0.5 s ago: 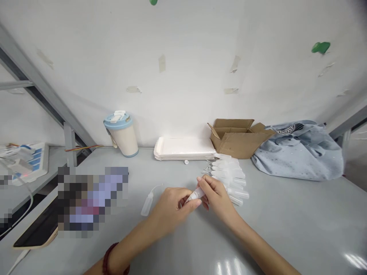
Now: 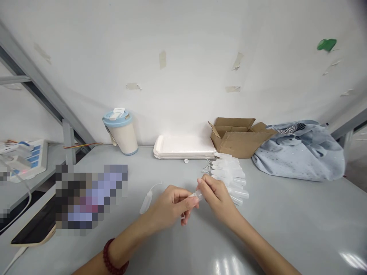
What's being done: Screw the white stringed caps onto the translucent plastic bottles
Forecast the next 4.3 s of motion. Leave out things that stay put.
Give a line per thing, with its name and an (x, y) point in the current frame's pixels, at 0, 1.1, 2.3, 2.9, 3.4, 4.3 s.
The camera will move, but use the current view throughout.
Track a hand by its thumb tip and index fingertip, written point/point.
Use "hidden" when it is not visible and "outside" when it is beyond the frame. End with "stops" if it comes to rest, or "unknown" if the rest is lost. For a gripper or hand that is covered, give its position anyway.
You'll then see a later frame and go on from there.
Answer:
translucent plastic bottle with stringed cap: (197, 196) (196, 196) (232, 161) hidden hidden hidden
translucent plastic bottle with string: (146, 202) (146, 202) (146, 202) (146, 202) (145, 200) (198, 177)
small white cap: (186, 160) (186, 160) hidden (166, 171) (150, 162) (163, 173)
left hand: (199, 198)/(191, 215) (195, 198)/(185, 211) (182, 165)/(190, 168) (167, 171)/(169, 167) (152, 163)/(155, 159) (168, 172)/(167, 171)
right hand: (198, 179)/(201, 194) (196, 179)/(204, 195) (230, 158)/(228, 160) (167, 215)/(163, 202) (137, 204)/(152, 196) (190, 177)/(189, 177)

